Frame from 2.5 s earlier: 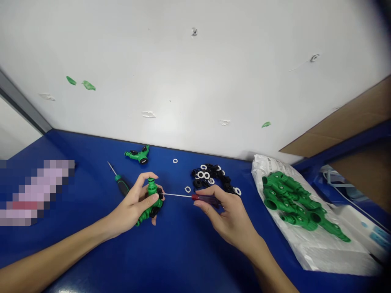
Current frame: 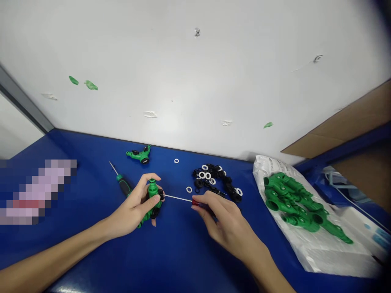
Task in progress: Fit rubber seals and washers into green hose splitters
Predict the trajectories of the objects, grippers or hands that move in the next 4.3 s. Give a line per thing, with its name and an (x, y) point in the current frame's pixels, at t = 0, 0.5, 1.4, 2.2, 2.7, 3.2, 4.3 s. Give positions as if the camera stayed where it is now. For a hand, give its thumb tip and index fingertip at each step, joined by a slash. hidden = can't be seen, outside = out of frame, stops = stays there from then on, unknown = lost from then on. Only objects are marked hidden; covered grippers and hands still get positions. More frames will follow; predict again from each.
screwdriver with red and clear purple handle: (194, 202) (192, 202) (188, 205) (180, 194) stops
left hand: (162, 192)/(160, 181) (161, 189)/(159, 178) (161, 192)/(161, 180) (164, 211)/(165, 176) (166, 208)/(169, 189) (166, 205)/(168, 188) (171, 212)/(172, 193)
right hand: (195, 208)/(190, 201) (193, 206)/(190, 203) (188, 208)/(185, 212) (202, 180)/(201, 182) (213, 182)/(208, 181) (219, 180)/(219, 185) (183, 207)/(184, 213)

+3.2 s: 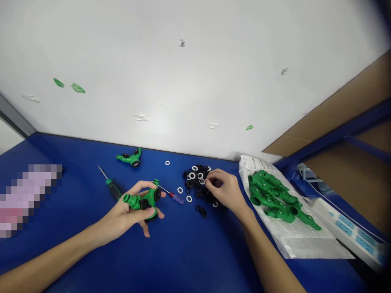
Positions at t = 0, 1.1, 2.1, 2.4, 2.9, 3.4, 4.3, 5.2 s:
green hose splitter with black valves: (145, 202) (148, 208) (147, 218) (150, 214) (154, 214) (154, 213) (152, 213) (144, 203)
screwdriver with red and clear purple handle: (171, 195) (171, 195) (171, 195) (171, 195) (171, 195) (171, 195) (171, 195) (197, 186)
small metal screw: hidden hidden hidden (177, 201) (160, 221) (161, 221) hidden (161, 185)
left hand: (156, 206)/(159, 189) (161, 213)/(162, 194) (147, 229)/(161, 205) (159, 225)/(164, 204) (167, 222)/(166, 204) (166, 222)/(165, 204) (167, 219)/(164, 203) (160, 205)/(155, 190)
right hand: (208, 179)/(207, 185) (173, 206)/(174, 212) (177, 200)/(186, 208) (180, 203)/(177, 202) (168, 221)/(161, 226) (167, 223)/(161, 230) (165, 219)/(158, 220) (205, 188)/(201, 184)

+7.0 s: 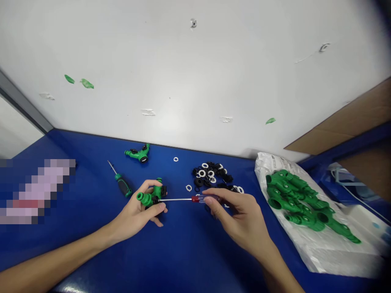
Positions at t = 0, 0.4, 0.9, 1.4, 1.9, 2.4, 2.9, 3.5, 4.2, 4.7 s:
screwdriver with red and clear purple handle: (195, 199) (196, 204) (195, 204) (195, 205) (195, 205) (195, 208) (194, 208) (193, 210) stops
right hand: (205, 197)/(200, 195) (203, 203)/(200, 204) (204, 207)/(197, 204) (200, 207)/(195, 197) (197, 209)/(194, 203) (195, 213)/(193, 203) (195, 207)/(195, 210) (193, 211)/(192, 214) (191, 214)/(189, 204) (191, 211)/(188, 217)

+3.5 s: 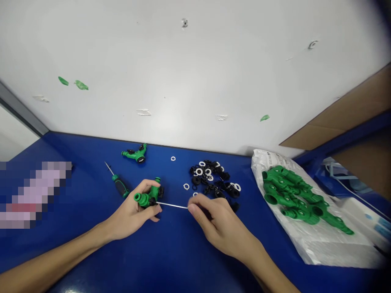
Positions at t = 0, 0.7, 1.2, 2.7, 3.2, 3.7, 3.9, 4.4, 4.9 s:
green hose splitter with black valves: (150, 196) (149, 193) (150, 193) (142, 169) (143, 158) stops
plain green hose splitter: hidden hidden hidden hidden hidden hidden hidden (264, 192) (160, 201)
left hand: (163, 204)/(162, 188) (161, 200)/(160, 185) (160, 201)/(159, 181) (148, 174)/(138, 174) (143, 165)/(145, 159) (150, 180)/(151, 178) (149, 182)/(147, 184) (154, 190)/(157, 187) (160, 194)/(156, 186)
right hand: (189, 210)/(189, 212) (188, 212)/(186, 202) (187, 209)/(186, 216) unknown

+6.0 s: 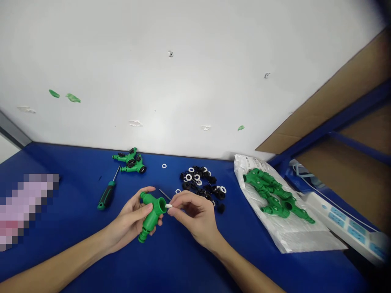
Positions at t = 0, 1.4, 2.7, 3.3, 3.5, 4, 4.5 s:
plain green hose splitter: (152, 212) (156, 225) (150, 210) (150, 210) (150, 212) (150, 216) (151, 222)
white washer: (169, 206) (167, 222) hidden hidden hidden hidden hidden
thick white washer: hidden hidden (189, 178) (180, 184) (160, 204) (161, 208) (161, 217)
left hand: (155, 202)/(155, 189) (158, 215)/(163, 198) (153, 202)/(154, 189) (153, 200)/(155, 189) (153, 200)/(157, 191) (151, 204)/(159, 193) (153, 211)/(163, 198)
right hand: (168, 210)/(172, 211) (168, 225)/(172, 223) (191, 178)/(188, 179) (182, 185)/(183, 188) (165, 211)/(160, 217) (166, 214)/(159, 216) (161, 217)/(164, 212)

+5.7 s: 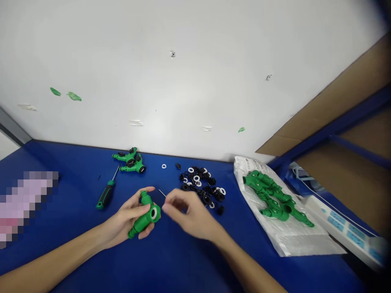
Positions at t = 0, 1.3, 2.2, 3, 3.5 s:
right hand: (164, 204)/(169, 209) (156, 220)/(159, 225) (157, 228)/(154, 197) (160, 215)/(159, 209) (162, 222)/(152, 206)

